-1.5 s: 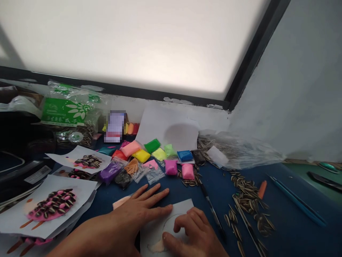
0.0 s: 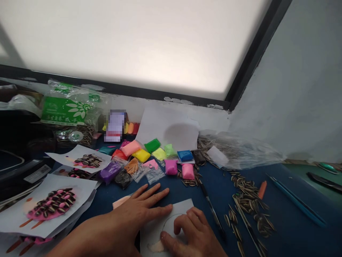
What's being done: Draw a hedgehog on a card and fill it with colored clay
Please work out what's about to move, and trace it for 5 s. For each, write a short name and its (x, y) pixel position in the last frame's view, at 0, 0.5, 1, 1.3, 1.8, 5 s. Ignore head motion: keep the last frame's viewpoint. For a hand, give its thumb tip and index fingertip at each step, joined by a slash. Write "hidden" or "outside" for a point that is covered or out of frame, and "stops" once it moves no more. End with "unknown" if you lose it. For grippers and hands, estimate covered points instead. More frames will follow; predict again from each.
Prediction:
right hand: outside/(164, 235) (172, 255)/(166, 235) (180, 245)/(173, 236) (177, 244)/(170, 238) (180, 253)/(173, 240) unknown

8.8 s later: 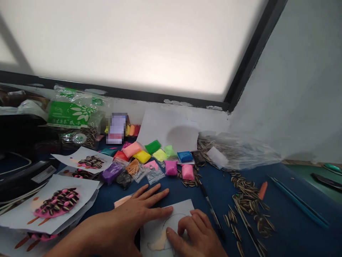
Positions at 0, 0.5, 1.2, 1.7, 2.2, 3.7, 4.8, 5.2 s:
right hand: (178, 255)/(169, 232) (174, 256)/(168, 233) outside/(162, 249) (160, 249)/(159, 239) (166, 254)/(160, 236) (163, 245)/(158, 239) outside/(165, 244) outside/(163, 234)

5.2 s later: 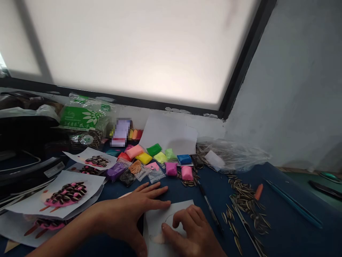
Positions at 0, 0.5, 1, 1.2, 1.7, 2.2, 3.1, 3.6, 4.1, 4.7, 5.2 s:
bag of orange clay: (136, 168) (136, 168) (136, 168) (136, 168) (136, 168) (136, 168) (136, 168) hidden hidden (144, 176) (151, 176)
left hand: outside/(172, 203) outside/(172, 204) (151, 196)/(165, 187) (151, 191)/(164, 190) (151, 182)/(162, 183) (158, 177)/(166, 183) (155, 178)/(166, 177) (146, 175)/(152, 166) (156, 168)/(156, 161) (131, 183)/(136, 181) (147, 177)/(152, 176)
right hand: (167, 256)/(163, 229) (168, 256)/(166, 228) (182, 220)/(173, 198) (183, 224)/(173, 199) (183, 226)/(171, 202) (181, 220)/(172, 211) (170, 198)/(174, 204) (170, 194)/(169, 201) (170, 194)/(170, 203) (173, 199)/(170, 207) (170, 197)/(168, 206)

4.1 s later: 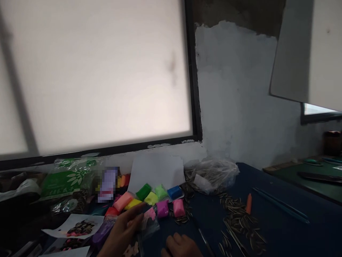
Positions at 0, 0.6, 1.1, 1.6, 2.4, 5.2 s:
bag of orange clay: hidden (134, 227) (141, 224) (149, 222) (137, 215) (137, 215)
clear bag of pale pink clay: (150, 219) (150, 219) (150, 219) (152, 212) (145, 208) (145, 208)
left hand: (144, 212)/(145, 204) (120, 242)/(126, 237) (137, 227)/(144, 224) (151, 215)/(147, 224) (129, 252)/(131, 243) (155, 204)/(161, 208)

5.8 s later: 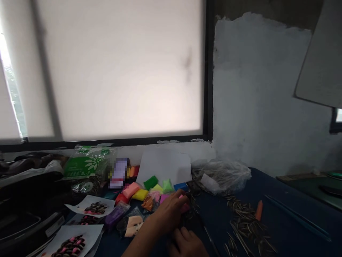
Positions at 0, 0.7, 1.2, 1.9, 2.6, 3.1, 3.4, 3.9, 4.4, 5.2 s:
bag of bright pink clay: (184, 206) (163, 217) (166, 223) (167, 215) (161, 221) stops
bag of black clay: (123, 224) (123, 224) (123, 224) hidden hidden (136, 207) (140, 217) (141, 214) (153, 225) (161, 231)
bag of peach clay: (134, 226) (134, 226) (134, 226) (134, 226) (138, 226) outside outside (147, 241) (141, 237) hidden
left hand: (179, 210)/(192, 208) (163, 212)/(160, 207) (168, 225)/(169, 211) (135, 210)/(147, 202) (135, 199)/(138, 203) (140, 184)/(142, 186) (147, 193)/(149, 194) (151, 193)/(150, 190) (162, 208)/(155, 209) (167, 237)/(166, 224)
right hand: (173, 236)/(171, 245) (174, 237)/(168, 234) (175, 227)/(176, 238) (180, 225)/(174, 215) (176, 240)/(170, 234) (170, 249)/(165, 246) outside/(153, 256) (153, 253)/(149, 241) (168, 245)/(158, 241) (175, 222)/(174, 232)

